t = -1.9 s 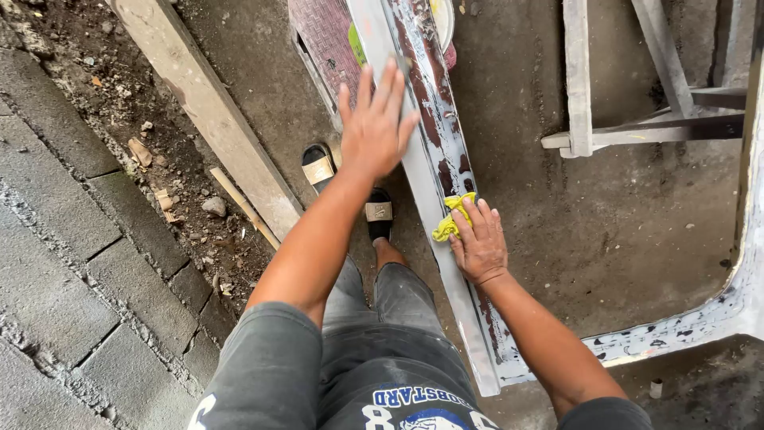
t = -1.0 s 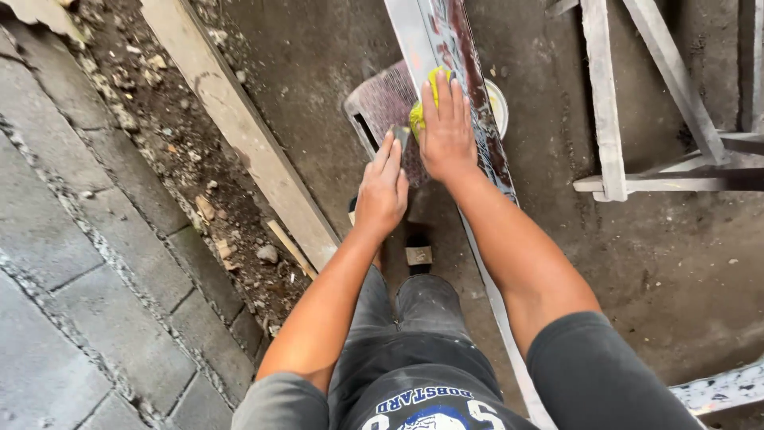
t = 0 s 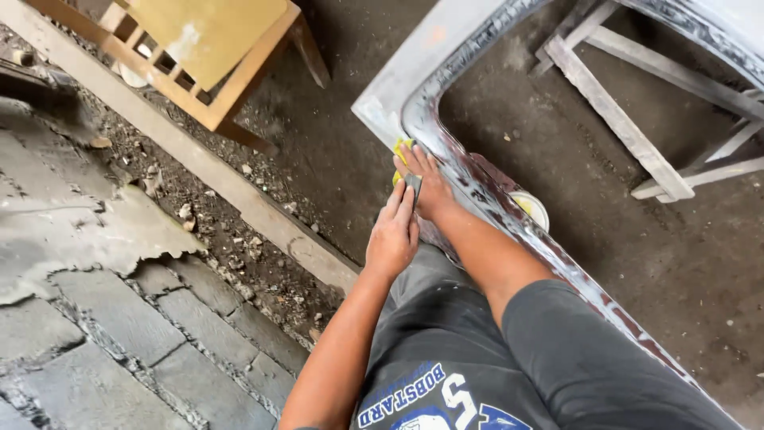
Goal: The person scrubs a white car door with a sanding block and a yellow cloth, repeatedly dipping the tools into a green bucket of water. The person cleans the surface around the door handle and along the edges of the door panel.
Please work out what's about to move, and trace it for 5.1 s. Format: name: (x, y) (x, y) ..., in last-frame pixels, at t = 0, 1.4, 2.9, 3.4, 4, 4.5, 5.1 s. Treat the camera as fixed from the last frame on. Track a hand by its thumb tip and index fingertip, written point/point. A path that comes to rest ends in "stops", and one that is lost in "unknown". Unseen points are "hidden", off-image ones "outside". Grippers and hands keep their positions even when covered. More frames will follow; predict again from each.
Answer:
yellow and grey cloth: (402, 160) outside outside outside outside outside outside
small grey sanding block: (412, 188) outside outside outside outside outside outside
left hand: (412, 218)/(409, 187) outside outside outside outside outside outside
right hand: (405, 185)/(396, 157) (404, 10)/outside outside outside outside outside outside

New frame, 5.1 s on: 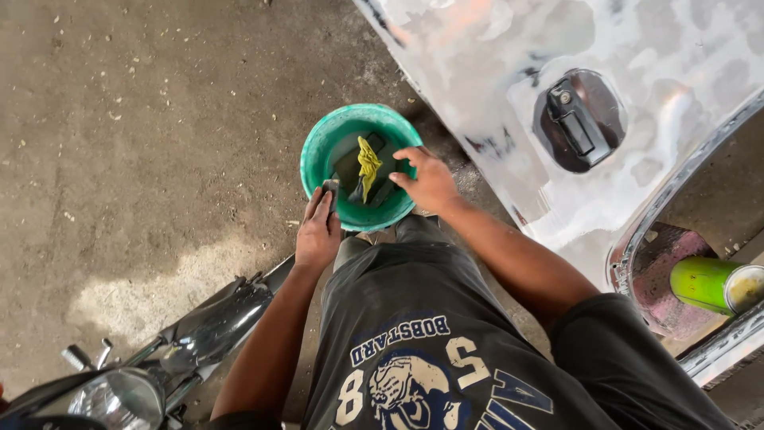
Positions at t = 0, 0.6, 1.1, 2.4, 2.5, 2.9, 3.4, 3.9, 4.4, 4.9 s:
yellow and grey cloth: (366, 167) (366, 167) (366, 167) hidden hidden hidden (324, 129) (361, 141) (410, 129) (519, 78)
small grey sanding block: (330, 191) (376, 175) (373, 175) (341, 173) (340, 172) (344, 169) (329, 180) (358, 164) (374, 156) (407, 140)
left hand: (334, 215)/(327, 191) (377, 201)/(370, 176) (388, 208)/(368, 175) (350, 191)/(336, 170) (350, 190)/(336, 170) (354, 186)/(340, 167) (341, 187)/(327, 174) (365, 177)/(357, 161) (378, 170)/(369, 147) (414, 161)/(406, 136)
right hand: (392, 177)/(398, 158) (376, 187)/(374, 186) (375, 188)/(371, 183) (370, 178)/(365, 160) (379, 185)/(374, 174) (391, 192)/(388, 185) (359, 170)/(369, 166) (359, 150)/(364, 145) (401, 132)/(407, 123) (483, 132)/(514, 94)

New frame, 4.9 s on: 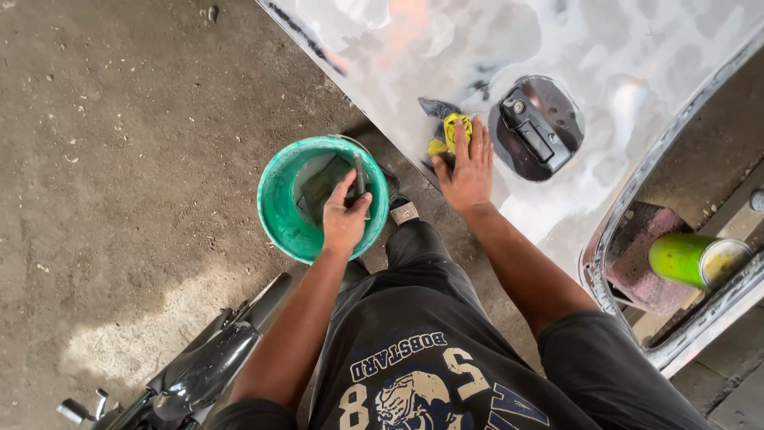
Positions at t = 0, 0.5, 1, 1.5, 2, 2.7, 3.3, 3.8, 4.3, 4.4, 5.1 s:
yellow and grey cloth: (449, 130) (373, 60) (443, 149) (397, 108) (542, 215) (577, 195) (470, 135) (461, 138) (449, 100) (480, 156) (507, 153)
small grey sanding block: (359, 177) (370, 163) (382, 192) (390, 159) (442, 144) (512, 205) (521, 196) (537, 190) (560, 178) (562, 173) (564, 192)
left hand: (369, 197)/(357, 173) (385, 180)/(370, 158) (395, 200)/(378, 177) (402, 177)/(388, 149) (439, 171)/(443, 140) (563, 219)/(546, 172) (458, 166)/(455, 115) (476, 192)/(499, 170) (488, 154)/(493, 109) (506, 216)/(521, 183) (521, 203)/(537, 173)
right hand: (436, 159)/(461, 119) (390, 87)/(375, 59) (456, 166)/(444, 133) (417, 140)/(406, 106) (532, 238)/(548, 218) (601, 205)/(592, 185) (515, 204)/(528, 175) (524, 211)/(536, 193) (539, 202)/(559, 190) (539, 198)/(561, 185) (542, 214)/(558, 200)

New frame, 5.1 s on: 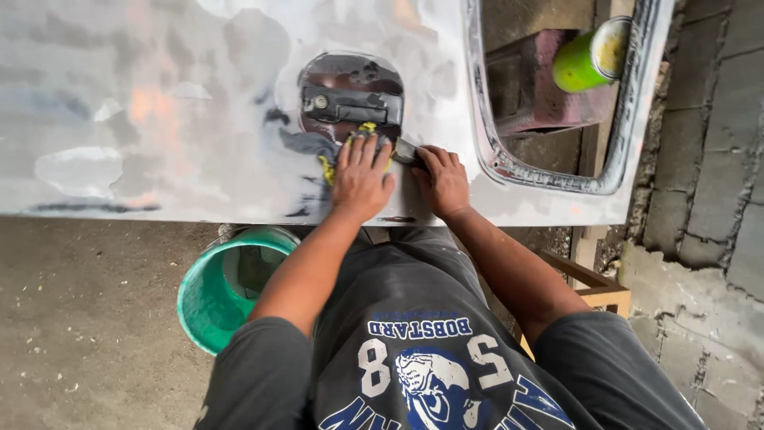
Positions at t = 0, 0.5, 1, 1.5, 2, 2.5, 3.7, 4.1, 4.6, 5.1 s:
yellow and grey cloth: (344, 150) (253, 152) (253, 157) (253, 156) (251, 156) (254, 154) (458, 169) (336, 183) stops
small grey sanding block: (408, 154) (389, 145) (357, 136) (346, 140) (339, 149) (371, 164) (536, 202) (541, 200) (498, 200) (474, 205)
left hand: (392, 177)/(384, 142) (300, 167)/(281, 135) (300, 168)/(278, 137) (301, 169)/(279, 138) (301, 169)/(279, 138) (302, 168)/(280, 138) (494, 196)/(498, 162) (368, 200)/(359, 170) (362, 204)/(352, 172) (372, 202)/(360, 170)
right hand: (417, 171)/(419, 149) (403, 161)/(398, 141) (382, 150)/(366, 133) (367, 151)/(356, 137) (357, 163)/(348, 144) (378, 186)/(378, 168) (524, 219)/(529, 202) (525, 210)/(533, 197) (488, 218)/(488, 198) (472, 221)/(469, 197)

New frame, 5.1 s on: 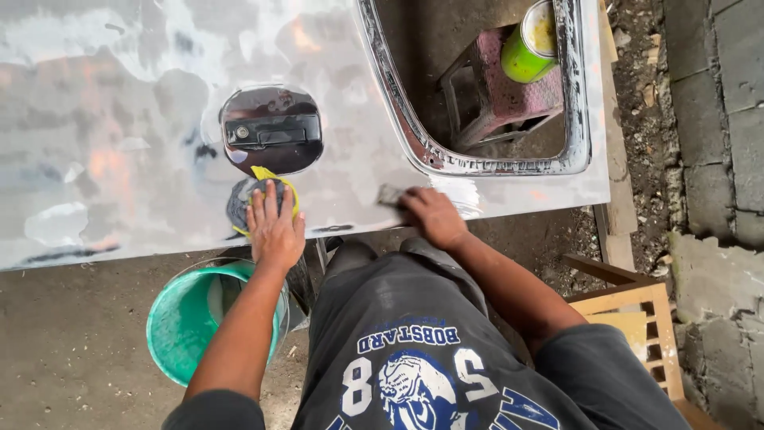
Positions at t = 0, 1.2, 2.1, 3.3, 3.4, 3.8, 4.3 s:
yellow and grey cloth: (261, 201) (307, 186) stops
small grey sanding block: (394, 197) (370, 208) (492, 181) (423, 199) (487, 190) (375, 218) (467, 189)
left hand: (302, 211)/(286, 183) (337, 207)/(330, 178) stops
right hand: (411, 218)/(403, 194) (387, 225)/(379, 207) (479, 195)/(489, 184) (438, 213)/(432, 201) (490, 205)/(493, 194) (400, 229)/(393, 211) (468, 204)/(474, 195)

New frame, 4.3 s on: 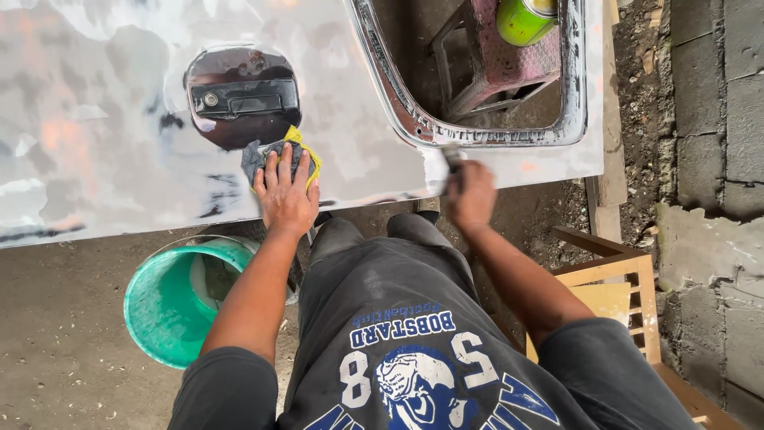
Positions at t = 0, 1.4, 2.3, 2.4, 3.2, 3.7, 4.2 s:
yellow and grey cloth: (281, 160) (281, 160) (282, 159) (280, 162) (278, 160) (229, 171) (229, 170)
small grey sanding block: (452, 161) (413, 142) (367, 148) (383, 115) (332, 182) (291, 187) (293, 183)
left hand: (315, 183)/(305, 153) (314, 181)/(305, 153) (315, 183)/(306, 155) (315, 182)/(306, 153) (312, 181)/(306, 153) (267, 182)/(247, 157) (268, 184)/(249, 158)
right hand: (453, 178)/(460, 168) (415, 164)/(422, 147) (384, 165)/(376, 151) (388, 140)/(388, 122) (352, 195)/(338, 182) (324, 190)/(298, 181) (327, 203)/(300, 184)

